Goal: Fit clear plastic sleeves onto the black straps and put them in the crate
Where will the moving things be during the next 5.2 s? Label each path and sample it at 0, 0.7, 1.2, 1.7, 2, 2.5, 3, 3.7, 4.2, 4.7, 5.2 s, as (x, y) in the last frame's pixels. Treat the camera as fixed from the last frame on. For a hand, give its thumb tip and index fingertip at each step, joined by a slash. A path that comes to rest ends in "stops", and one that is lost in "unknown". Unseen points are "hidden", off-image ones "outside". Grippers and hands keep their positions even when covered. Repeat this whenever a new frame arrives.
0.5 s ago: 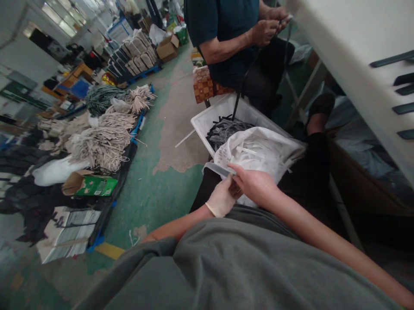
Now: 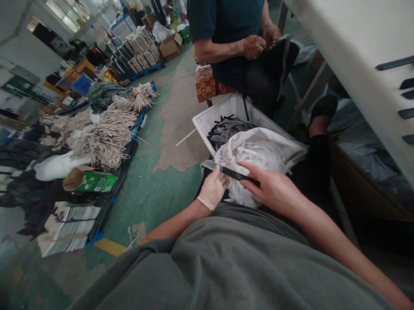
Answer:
black strap: (233, 175) (243, 176) (232, 182) (225, 213) (225, 210) (224, 210) (238, 203) hidden hidden hidden hidden
clear plastic sleeve: (208, 164) (213, 168) (220, 178) (225, 213) (225, 210) (224, 210) (235, 203) hidden hidden hidden hidden
clear plastic sleeve: hidden hidden hidden hidden hidden hidden hidden hidden hidden (273, 141) (267, 161)
left hand: (219, 165)/(225, 167) (217, 165)/(225, 165) (208, 167)/(222, 171) (221, 162)/(226, 159) (243, 184)/(247, 184) (238, 174)/(246, 178) (240, 176)/(245, 192) unknown
right hand: (243, 179)/(236, 163) (258, 187)/(243, 182) (252, 180)/(243, 182) (263, 163)/(253, 165) (270, 140)/(259, 138) (265, 147)/(252, 146) (296, 137)/(281, 137) (327, 120)/(336, 104) (267, 173)/(273, 178) (263, 143)/(259, 156) (294, 92)/(282, 111)

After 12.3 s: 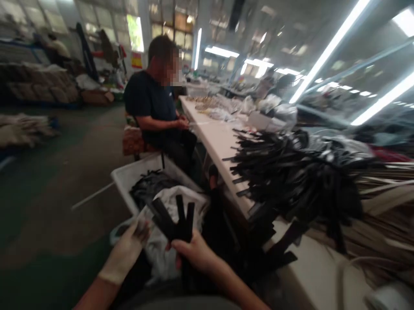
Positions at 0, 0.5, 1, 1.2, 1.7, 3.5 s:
clear plastic sleeve: (129, 224) (129, 225) (128, 228) (124, 227) (120, 228) hidden
bunch of black straps: (181, 231) (185, 229) (189, 231) (196, 231) (193, 231) hidden
black strap: hidden (170, 226) (170, 236) (167, 236) (165, 236) hidden
left hand: (141, 221)/(141, 225) (153, 220)/(157, 218) (152, 219)/(151, 223) (142, 215)/(143, 221) (137, 218)/(140, 223) unknown
right hand: (170, 243)/(168, 251) (176, 238)/(175, 250) (180, 237)/(181, 248) (184, 238)/(186, 244) (181, 238)/(184, 244) unknown

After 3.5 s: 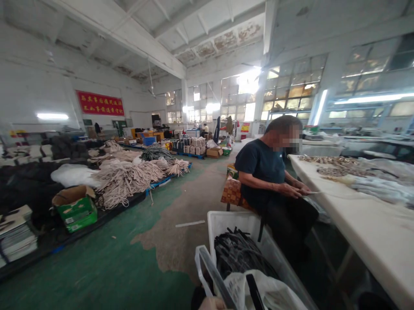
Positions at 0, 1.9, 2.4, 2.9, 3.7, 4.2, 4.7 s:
clear plastic sleeve: hidden (211, 301) outside outside outside (241, 286) hidden

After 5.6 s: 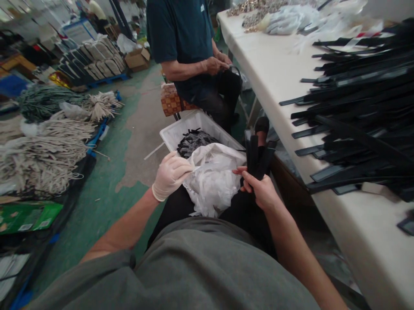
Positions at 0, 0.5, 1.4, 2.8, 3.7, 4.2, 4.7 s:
bunch of black straps: (256, 164) (215, 172) (232, 179) (218, 186) (232, 173) (234, 170) (223, 177)
clear plastic sleeve: (202, 166) (202, 187) (210, 217) (196, 209) (208, 202) (200, 205) (80, 105)
left hand: (191, 172)/(195, 172) (193, 192)/(197, 193) (224, 195)/(227, 203) (199, 195)/(203, 194) (211, 212)/(213, 208) (198, 218)/(201, 226) (106, 142)/(116, 143)
right hand: (241, 172)/(238, 170) (212, 182)/(209, 178) (223, 186)/(216, 184) (207, 197)/(210, 197) (222, 185)/(223, 185) (223, 179)/(223, 182) (221, 185)/(214, 185)

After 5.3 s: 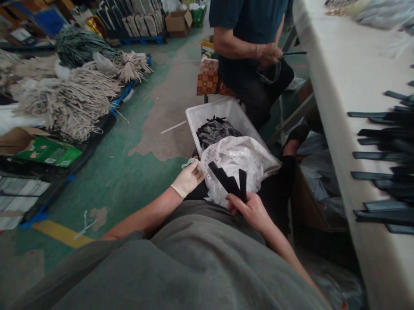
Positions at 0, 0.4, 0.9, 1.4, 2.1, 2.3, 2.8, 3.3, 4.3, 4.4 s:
bunch of black straps: (234, 187) (231, 190) (229, 188) (232, 188) (226, 182) (224, 184) (217, 179) (227, 183) stops
clear plastic sleeve: (193, 162) (197, 164) (195, 164) (191, 163) (171, 163) (166, 159) (174, 162) (180, 176) (164, 156) (167, 156)
left hand: (196, 159)/(197, 163) (198, 158)/(198, 165) (202, 164)/(201, 165) (198, 163)/(196, 167) (191, 165)/(188, 166) (195, 168)/(192, 169) (200, 171)/(197, 174) (189, 169)/(199, 177) (188, 167)/(187, 168) (190, 167)/(188, 169)
right hand: (228, 194)/(228, 203) (225, 197)/(224, 207) (224, 194)/(223, 203) (228, 194)/(230, 207) (227, 189)/(231, 196) (222, 190)/(227, 197) (219, 184)/(222, 193) (223, 188)/(226, 199) (222, 185)/(227, 192) (222, 185)/(227, 192)

